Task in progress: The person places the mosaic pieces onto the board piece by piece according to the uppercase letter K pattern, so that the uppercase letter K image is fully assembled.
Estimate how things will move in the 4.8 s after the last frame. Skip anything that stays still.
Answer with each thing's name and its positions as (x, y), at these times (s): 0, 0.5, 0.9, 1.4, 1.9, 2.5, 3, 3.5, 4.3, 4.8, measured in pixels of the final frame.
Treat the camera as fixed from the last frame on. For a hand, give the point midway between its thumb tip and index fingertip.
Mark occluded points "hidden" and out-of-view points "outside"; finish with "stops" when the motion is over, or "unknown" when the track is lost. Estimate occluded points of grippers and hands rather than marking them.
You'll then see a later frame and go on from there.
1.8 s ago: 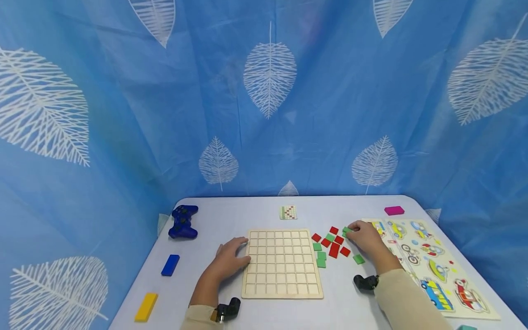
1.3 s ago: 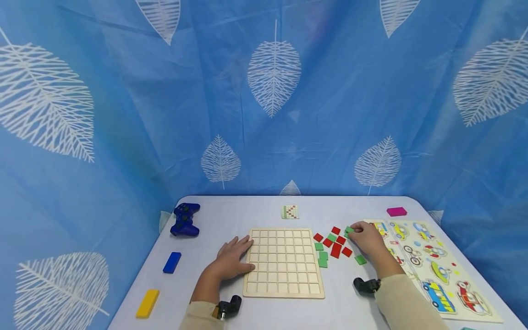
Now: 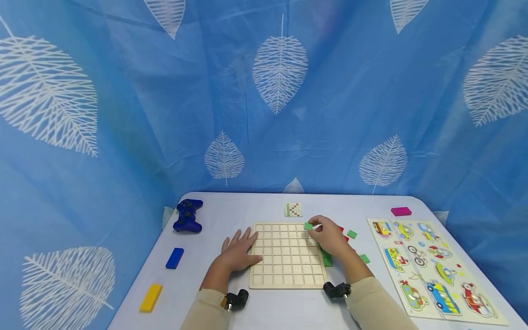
green square mosaic tile: (308, 226) (288, 228) (278, 228) (270, 224) stops
right hand: (310, 228) (289, 229) (280, 229) (271, 227) (269, 229) (270, 228) (270, 227) (293, 228) (328, 249) (326, 251)

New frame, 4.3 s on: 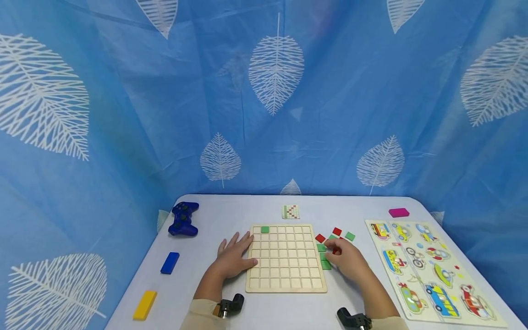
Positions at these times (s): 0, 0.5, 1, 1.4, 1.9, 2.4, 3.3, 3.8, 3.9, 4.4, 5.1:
green square mosaic tile: (323, 256) (323, 256) (325, 255) (325, 254) (324, 255) (324, 255) (317, 247) (287, 241) (283, 239) (271, 233) (265, 236)
right hand: (326, 251) (324, 253) (327, 258) (328, 258) (329, 256) (329, 259) (322, 247) (292, 241) (288, 238) (275, 231) (269, 233)

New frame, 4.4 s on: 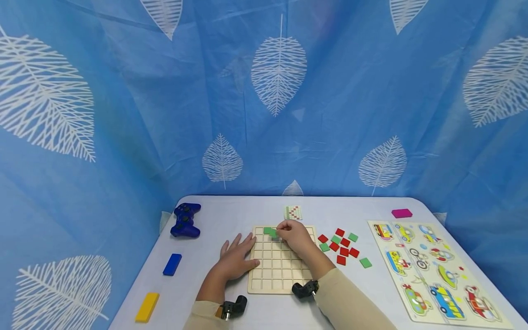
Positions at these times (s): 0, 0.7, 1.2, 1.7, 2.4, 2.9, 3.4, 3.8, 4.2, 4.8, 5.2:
green square mosaic tile: (330, 266) (330, 266) (330, 266) (330, 266) (330, 266) (330, 266) (330, 267) (329, 262) (311, 256) (285, 249) (274, 244)
right hand: (278, 232) (271, 234) (271, 237) (275, 233) (315, 246) (329, 266) (330, 271) (328, 266) (310, 259) (283, 252) (273, 247)

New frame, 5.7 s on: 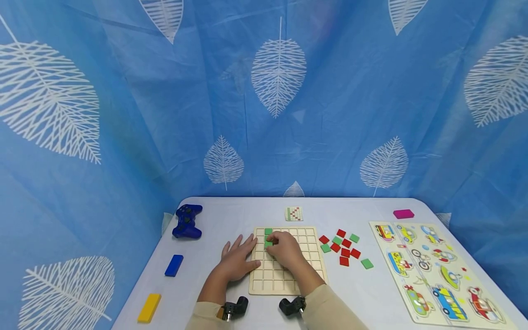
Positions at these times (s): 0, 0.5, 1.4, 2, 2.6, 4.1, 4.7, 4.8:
green square mosaic tile: (325, 248) (325, 248) (325, 248) (325, 248) (325, 248) (306, 244) (279, 247) (275, 249)
right hand: (267, 247) (267, 248) (280, 245) (319, 245) (329, 250) (307, 246) (280, 251) (276, 252)

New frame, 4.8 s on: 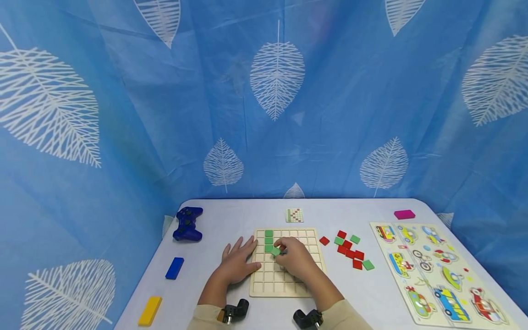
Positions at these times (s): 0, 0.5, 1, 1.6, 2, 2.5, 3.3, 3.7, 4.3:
right hand: (277, 254) (272, 260) (271, 261) (269, 259) (279, 251) (328, 239) (357, 242) stops

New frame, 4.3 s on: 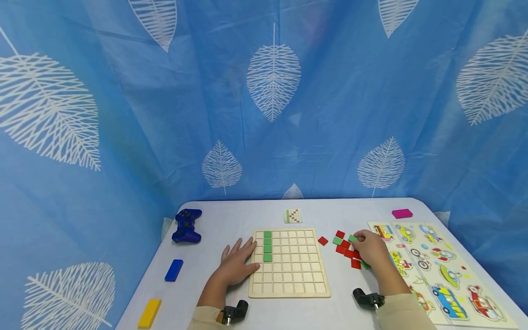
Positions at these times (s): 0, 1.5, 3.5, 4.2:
green square mosaic tile: (353, 238) (275, 257) (267, 267) (268, 268)
right hand: (355, 242) (276, 260) (272, 270) (303, 250)

